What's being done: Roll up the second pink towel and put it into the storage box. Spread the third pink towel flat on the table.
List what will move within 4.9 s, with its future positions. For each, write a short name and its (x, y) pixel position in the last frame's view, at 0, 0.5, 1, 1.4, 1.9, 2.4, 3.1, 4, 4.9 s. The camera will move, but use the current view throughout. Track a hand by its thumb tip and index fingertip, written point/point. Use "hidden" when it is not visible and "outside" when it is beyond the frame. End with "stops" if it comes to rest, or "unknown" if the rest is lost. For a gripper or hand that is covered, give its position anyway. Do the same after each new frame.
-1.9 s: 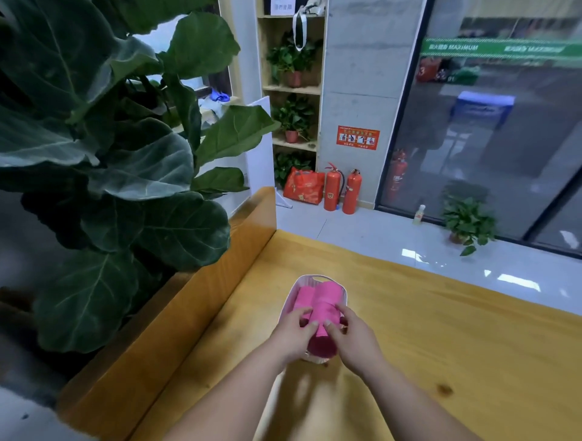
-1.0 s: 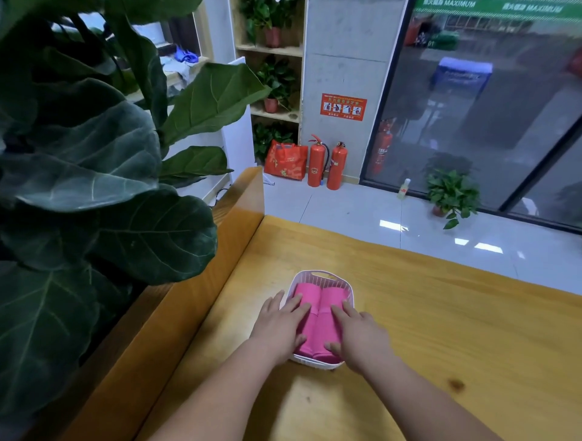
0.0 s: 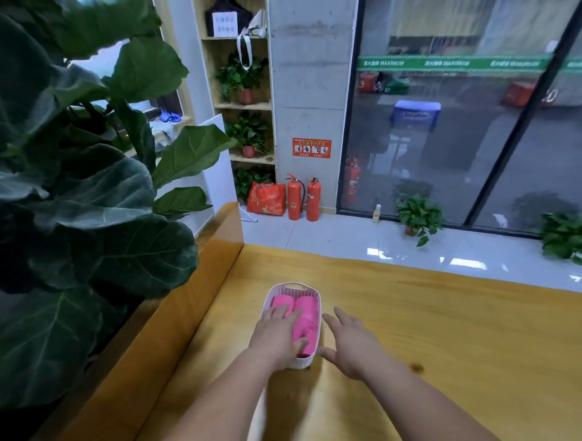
left hand: (308, 337)/(299, 304) (419, 377)/(398, 336) outside outside outside outside outside outside outside
right hand: (317, 346)/(324, 309) (432, 385)/(437, 345) outside outside outside outside outside outside outside

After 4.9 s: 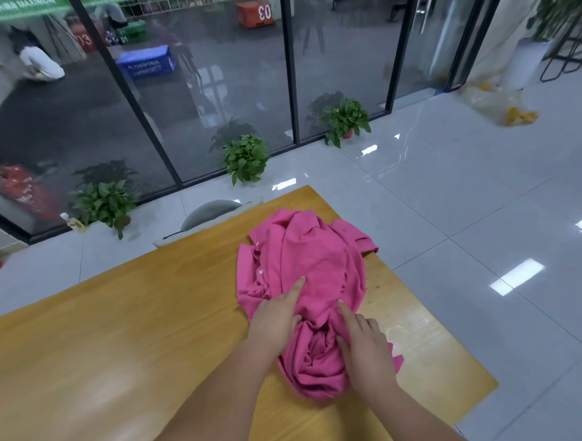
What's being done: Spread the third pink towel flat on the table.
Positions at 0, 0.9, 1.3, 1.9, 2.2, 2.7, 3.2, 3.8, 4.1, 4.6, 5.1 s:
large pink towel with snap buttons: (314, 305) (205, 286) (15, 371) outside outside (41, 428) outside outside outside outside outside
left hand: (299, 313)/(300, 272) (90, 217)/(50, 177) outside outside outside outside outside outside outside outside outside
right hand: (338, 337)/(342, 300) (183, 212)/(184, 154) outside outside outside (102, 417)/(103, 369) outside/(85, 422) (17, 330)/(18, 304) (140, 384)/(139, 348) outside/(98, 416) outside

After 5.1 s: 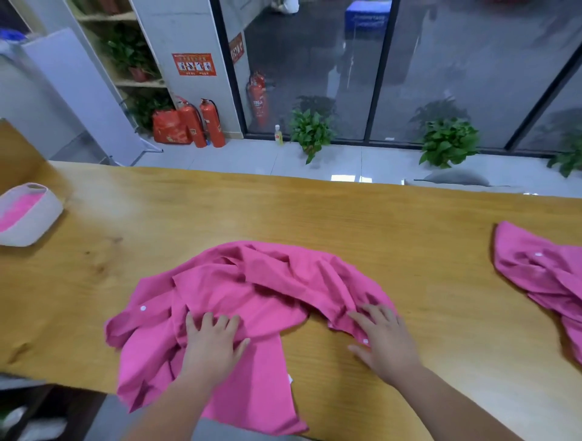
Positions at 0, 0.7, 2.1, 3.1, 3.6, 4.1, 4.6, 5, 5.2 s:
large pink towel with snap buttons: (241, 314) (251, 285) (316, 288) (323, 274) (305, 250) (282, 264) (265, 282) (269, 292) (270, 293)
left hand: (244, 345)/(230, 332) (315, 271)/(324, 258) (317, 283)/(326, 262) (328, 219)/(325, 196) (313, 255)/(307, 238) (279, 291)/(280, 263) (270, 321)/(273, 287) (268, 341)/(266, 310) (278, 354)/(270, 323)
right hand: (351, 347)/(349, 314) (416, 233)/(412, 220) (388, 298)/(396, 276) (435, 218)/(435, 213) (350, 264)/(359, 249) (353, 284)/(355, 261) (327, 347)/(319, 325) (391, 340)/(384, 337) (412, 342)/(409, 339)

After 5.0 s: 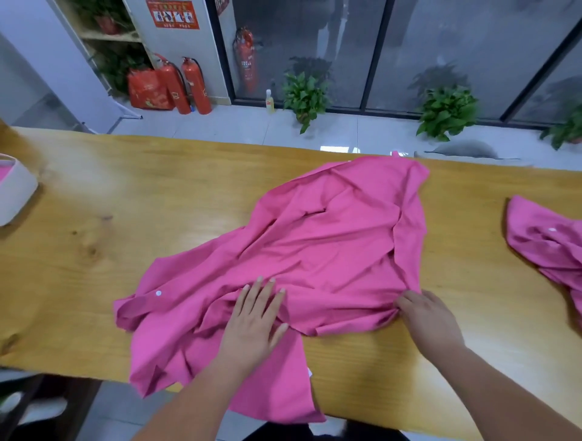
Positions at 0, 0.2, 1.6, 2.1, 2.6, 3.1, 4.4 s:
large pink towel with snap buttons: (282, 273) (283, 274) (341, 306) (351, 308) (354, 311) (360, 299) (318, 257)
left hand: (285, 323)/(281, 291) (296, 336)/(285, 304) (390, 382)/(385, 370) (416, 409)/(401, 369) (388, 410)/(361, 367) (247, 377)/(223, 349) (206, 298)/(208, 267)
right hand: (407, 318)/(401, 314) (429, 319)/(427, 317) (520, 406)/(511, 383) (465, 429)/(461, 380) (467, 407)/(467, 371) (345, 380)/(344, 334) (278, 329)/(288, 298)

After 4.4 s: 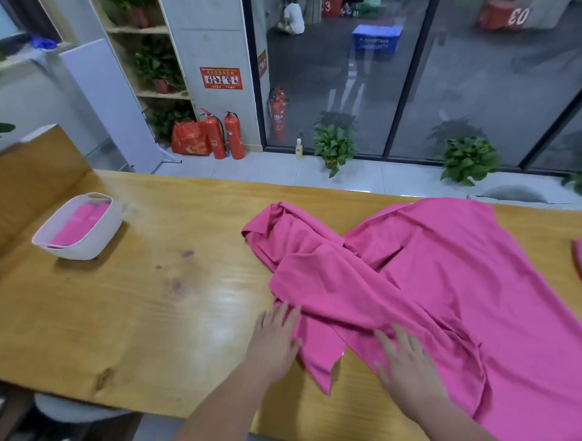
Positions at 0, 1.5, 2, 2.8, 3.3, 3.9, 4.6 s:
large pink towel with snap buttons: (414, 296) (397, 303) (384, 303) (357, 323) (362, 329) (403, 302) (409, 282)
left hand: (300, 335)/(298, 303) (272, 309)/(263, 285) (263, 325)/(258, 308) (260, 331)/(249, 330) (322, 318)/(309, 317) (397, 308)/(383, 289) (394, 244)/(373, 232)
right hand: (376, 370)/(378, 337) (367, 364)/(383, 349) (349, 362)/(367, 347) (403, 376)/(411, 348) (477, 371)/(491, 368) (524, 329)/(527, 315) (511, 257)/(518, 253)

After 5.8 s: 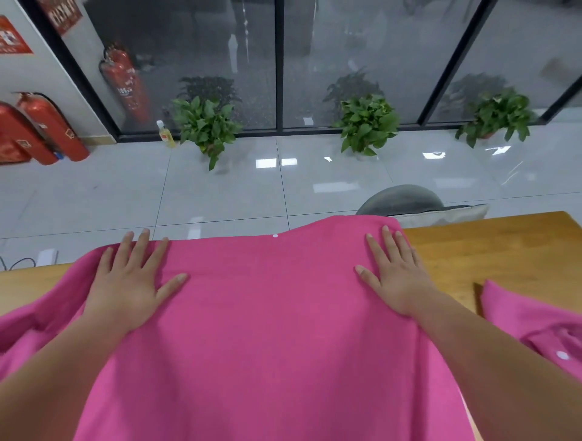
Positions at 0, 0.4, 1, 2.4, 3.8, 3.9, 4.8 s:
large pink towel with snap buttons: (250, 336) (227, 381) outside outside hidden outside outside
left hand: (181, 274)/(163, 239) (212, 397)/(195, 346) outside outside unknown
right hand: (360, 264)/(372, 234) (376, 397)/(393, 353) outside outside unknown

